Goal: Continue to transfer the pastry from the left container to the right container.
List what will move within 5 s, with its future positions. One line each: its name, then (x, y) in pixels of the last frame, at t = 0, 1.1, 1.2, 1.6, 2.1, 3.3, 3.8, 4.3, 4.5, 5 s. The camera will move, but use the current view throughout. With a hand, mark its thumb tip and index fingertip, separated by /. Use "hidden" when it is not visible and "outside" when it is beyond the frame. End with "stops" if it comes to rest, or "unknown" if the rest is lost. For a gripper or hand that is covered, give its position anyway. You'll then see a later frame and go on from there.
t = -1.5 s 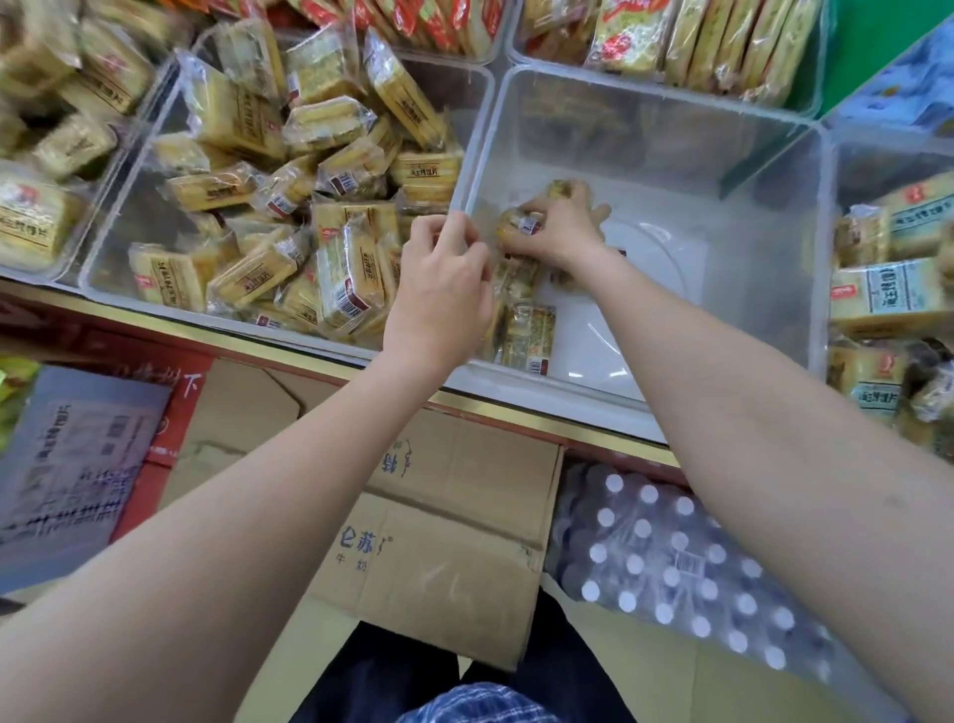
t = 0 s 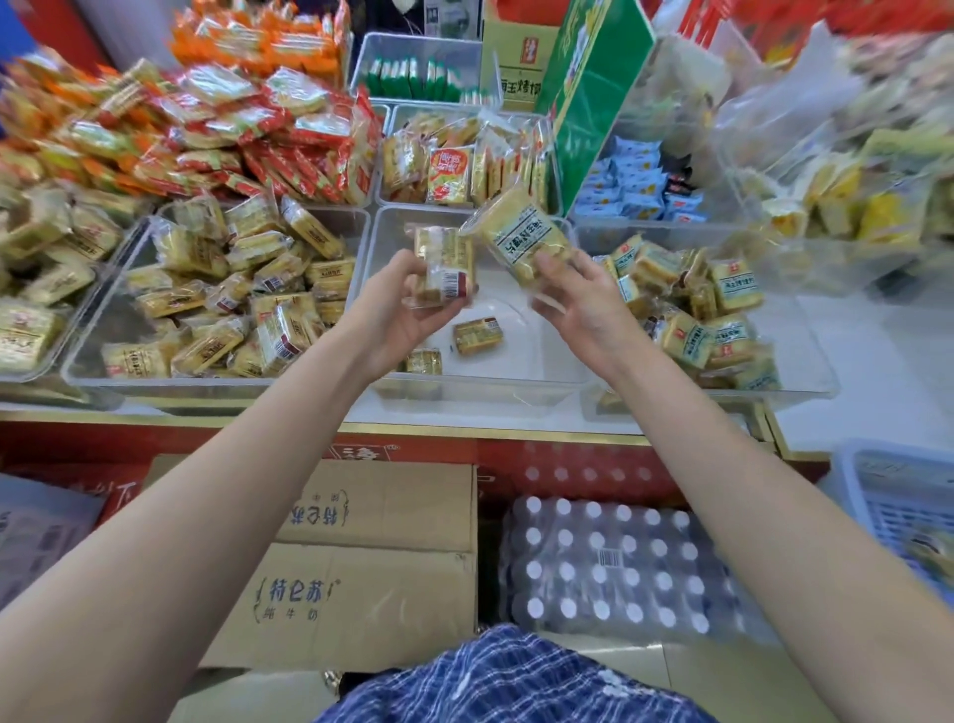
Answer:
wrapped pastry with teal label: (519, 236) (575, 243) (573, 246) (564, 243) (531, 280) (732, 302) (717, 306) stops
wrapped pastry with teal label: (441, 264) (478, 298) (478, 301) (472, 290) (469, 300) (576, 288) (640, 313) stops
wrapped pastry with teal label: (422, 362) (422, 362) (422, 362) (422, 362) (422, 362) (422, 362) (422, 362) (422, 362) (422, 362) (428, 339)
left hand: (435, 274)/(449, 263) (461, 309)/(468, 273) (463, 312)/(469, 278) (459, 300)/(456, 289) (458, 295)/(462, 290) (591, 304)/(585, 260) (629, 361)/(657, 320) (498, 348)/(515, 315) (383, 336)/(376, 307) (383, 333)/(378, 304)
right hand: (531, 261)/(538, 256) (580, 250)/(567, 249) (579, 252)/(568, 247) (550, 264)/(553, 262) (527, 304)/(530, 281) (713, 304)/(725, 299) (726, 339)/(711, 319) (641, 303)/(617, 289) (486, 326)/(478, 324) (414, 341)/(432, 318)

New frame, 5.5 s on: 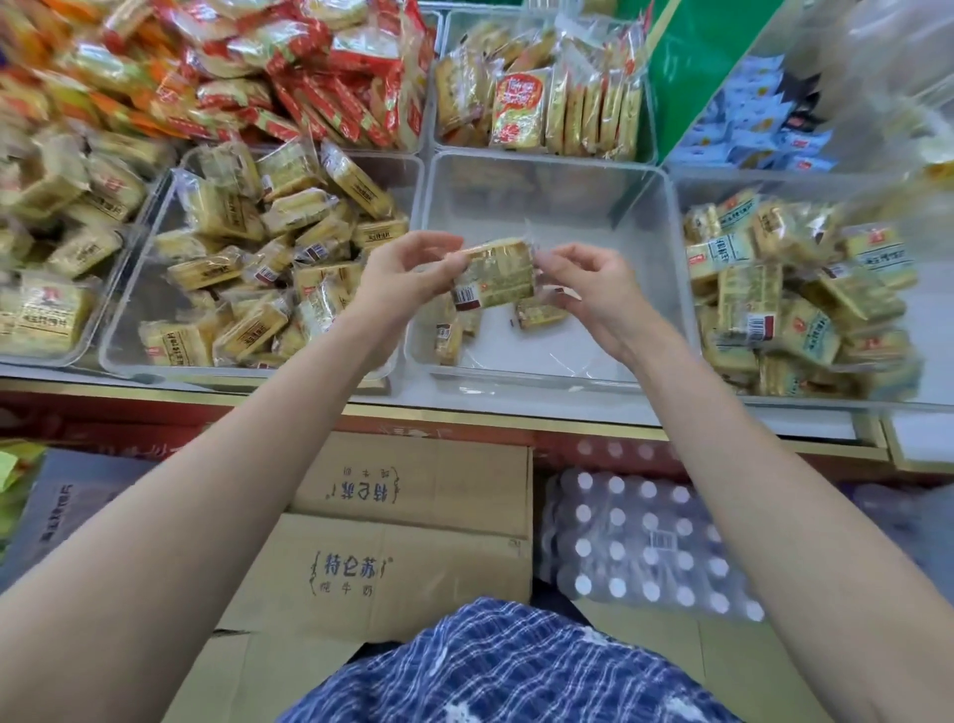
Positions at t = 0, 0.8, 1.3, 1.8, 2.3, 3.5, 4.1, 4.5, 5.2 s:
wrapped pastry with teal label: (493, 274) (594, 263) (627, 258) (679, 264) (894, 266) (870, 263) stops
wrapped pastry with teal label: (540, 310) (540, 310) (540, 310) (540, 310) (540, 310) (547, 300) (623, 275) (610, 281) (642, 287)
left hand: (465, 261)/(464, 248) (544, 267)/(549, 262) (577, 283)/(582, 278) (614, 292)/(630, 290) (574, 329)/(592, 327) (478, 319)/(471, 284) (560, 286)/(575, 284) (554, 290)/(562, 290) (573, 285)/(584, 292)
right hand: (533, 256)/(536, 264) (656, 258)/(656, 257) (678, 291)/(697, 264) (741, 298)/(760, 290) (842, 292)/(848, 273) (556, 283)/(558, 299) (652, 295)/(636, 293) (661, 291)/(650, 304) (687, 306)/(695, 293)

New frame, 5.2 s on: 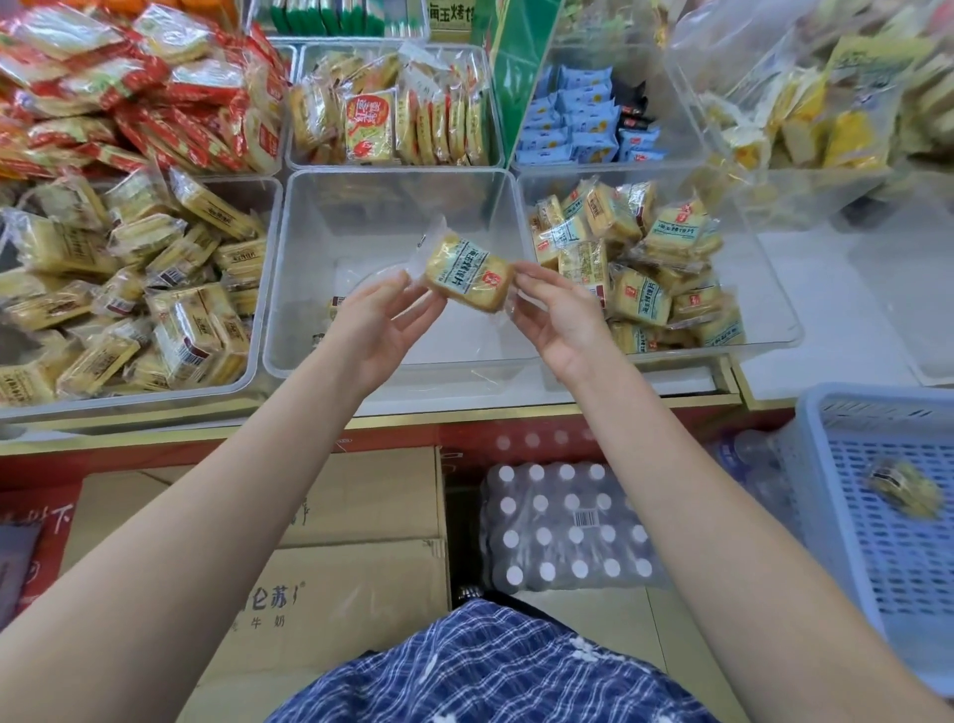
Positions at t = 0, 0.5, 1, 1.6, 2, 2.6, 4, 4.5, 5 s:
wrapped pastry with teal label: (468, 270) (626, 244) hidden hidden hidden hidden hidden hidden hidden
wrapped pastry with teal label: (346, 316) (346, 316) (346, 316) (370, 292) (414, 312) (427, 313) (520, 244) (649, 158) (606, 175)
left hand: (407, 275)/(415, 280) (378, 303)/(385, 293) (289, 336)/(287, 310) (290, 334)/(289, 303) (384, 320)/(390, 317) (391, 310)/(390, 310) (431, 302)/(435, 302) (313, 331)/(318, 318) (271, 351)/(272, 299)
right hand: (510, 282)/(511, 269) (627, 264)/(630, 248) (383, 317)/(388, 299) (373, 294)/(394, 275) (434, 299)/(450, 301) (463, 304)/(466, 308) (558, 273)/(568, 267) (590, 243)/(595, 220) (303, 360)/(305, 325)

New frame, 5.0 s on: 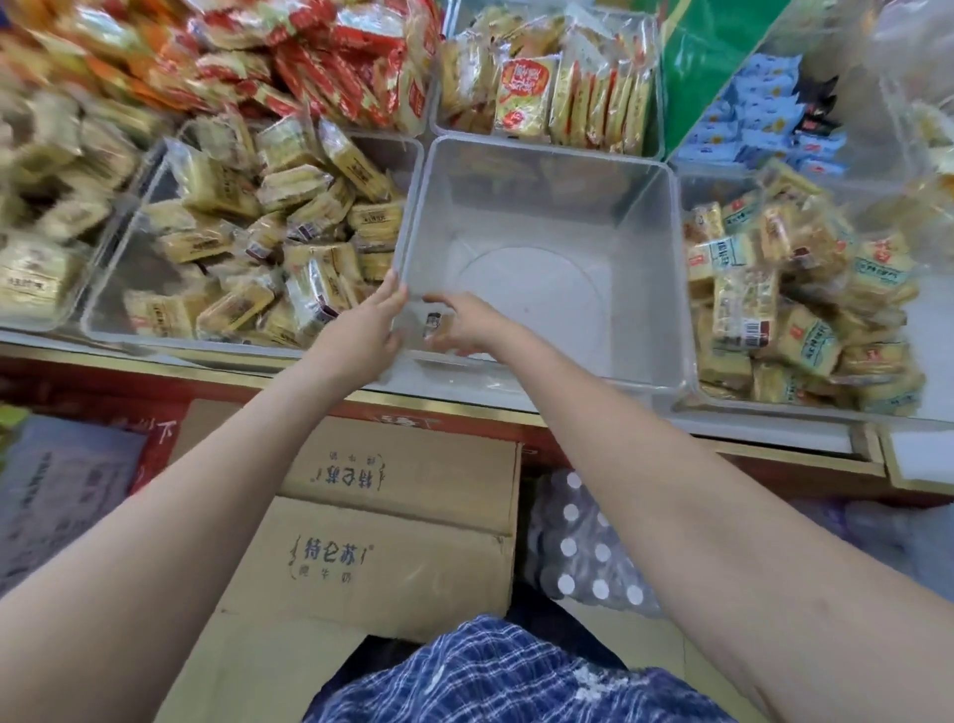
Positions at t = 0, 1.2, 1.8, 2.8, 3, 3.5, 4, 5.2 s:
wrapped pastry with teal label: (438, 326) (577, 290) (688, 300) (949, 213) (931, 228) (889, 223) hidden hidden
wrapped pastry with yellow label: (315, 295) (315, 295) (315, 295) (315, 295) (315, 295) (306, 296) (297, 297) (180, 219)
left hand: (397, 327)/(405, 272) (524, 316)/(513, 314) (618, 345)/(609, 349) (596, 297)/(625, 298) (590, 310)/(610, 311) (348, 289)/(360, 278) (224, 327)/(238, 286) (184, 234)/(181, 234)
right hand: (420, 339)/(424, 301) (609, 313)/(618, 316) (716, 313)/(727, 310) (931, 249)/(938, 226) (898, 263)/(904, 226) (523, 284)/(511, 275) (299, 315)/(326, 294) (259, 250)/(271, 241)

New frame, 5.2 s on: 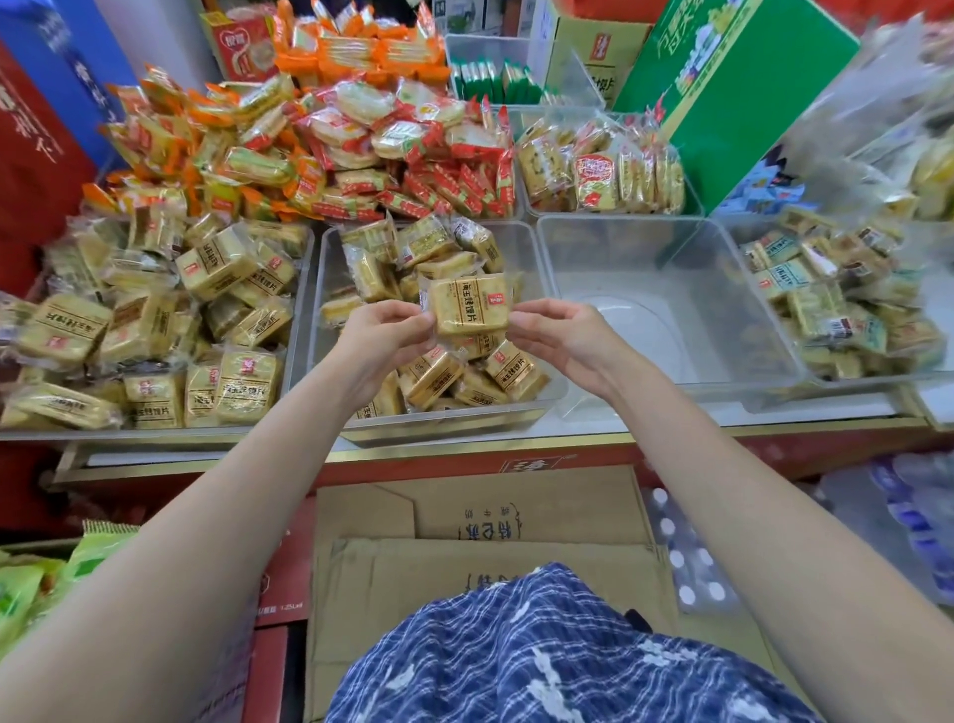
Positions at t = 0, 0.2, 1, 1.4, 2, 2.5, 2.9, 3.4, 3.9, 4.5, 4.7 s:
wrapped pastry with yellow label: (470, 304) (463, 297) (480, 323) (613, 322) (586, 359) stops
wrapped pastry with yellow label: (514, 370) (514, 370) (514, 370) (514, 370) (512, 366) (500, 312) (483, 304) (490, 297) (513, 283) (620, 313) (623, 328)
left hand: (433, 319)/(432, 319) (424, 315)/(417, 314) (446, 290)/(448, 290) (466, 343)/(466, 339) (458, 368)/(457, 348) (475, 330)/(477, 319) (446, 310)/(445, 307) (447, 298)/(440, 295) (481, 292)/(483, 278) (454, 334)/(459, 330) (462, 354)/(457, 339)
right hand: (508, 321)/(507, 313) (512, 310)/(514, 304) (515, 316)/(510, 308) (618, 334)/(639, 325) (498, 378)/(490, 331) (517, 307)/(529, 294) (521, 294)/(516, 283) (533, 283)/(535, 288) (557, 292)/(560, 284) (616, 306)/(633, 296) (515, 295)/(511, 279)

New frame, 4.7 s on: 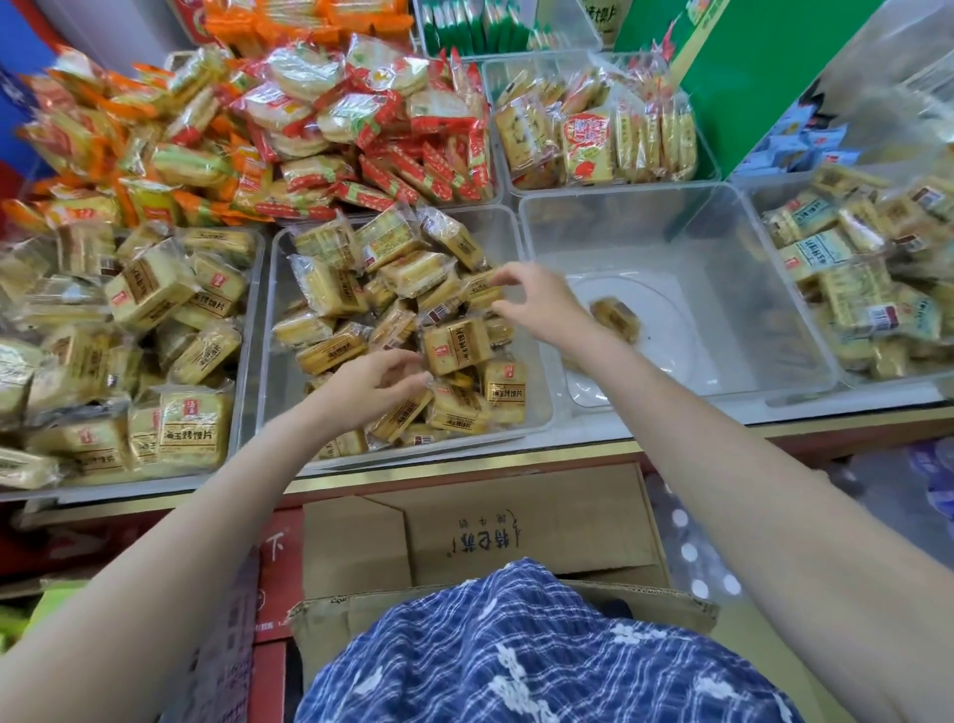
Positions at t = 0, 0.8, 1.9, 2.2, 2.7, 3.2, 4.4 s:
wrapped pastry with yellow label: (398, 414) (394, 325) (409, 309) (448, 312) (664, 318) (794, 329) hidden
wrapped pastry with yellow label: (456, 344) (477, 299) (488, 274) (520, 271) (728, 301) (836, 285) outside
left hand: (430, 377)/(428, 355) (409, 289)/(398, 290) (404, 334)/(408, 274) (431, 309)/(421, 285) (632, 326)/(620, 297) (747, 364)/(751, 294) outside
right hand: (490, 301)/(486, 280) (490, 294)/(488, 264) (500, 303)/(508, 200) (526, 300)/(545, 211) (748, 310)/(770, 277) (857, 314)/(858, 274) outside

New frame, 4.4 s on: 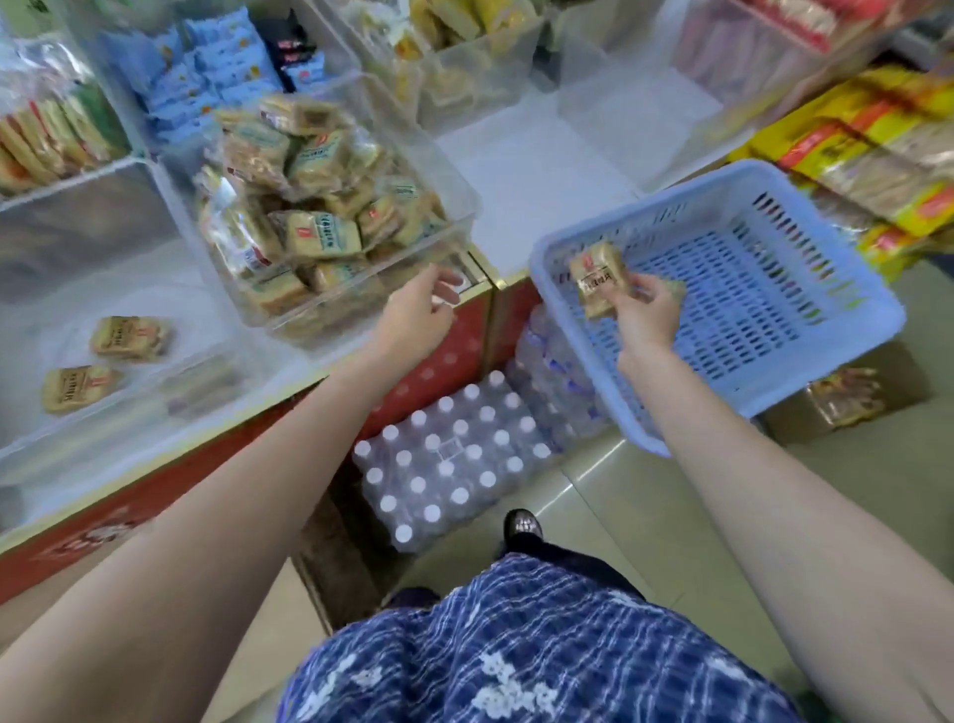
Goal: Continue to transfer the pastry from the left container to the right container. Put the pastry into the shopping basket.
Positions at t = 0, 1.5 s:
left hand: (436, 304)/(458, 283) outside
right hand: (603, 286)/(617, 277) outside

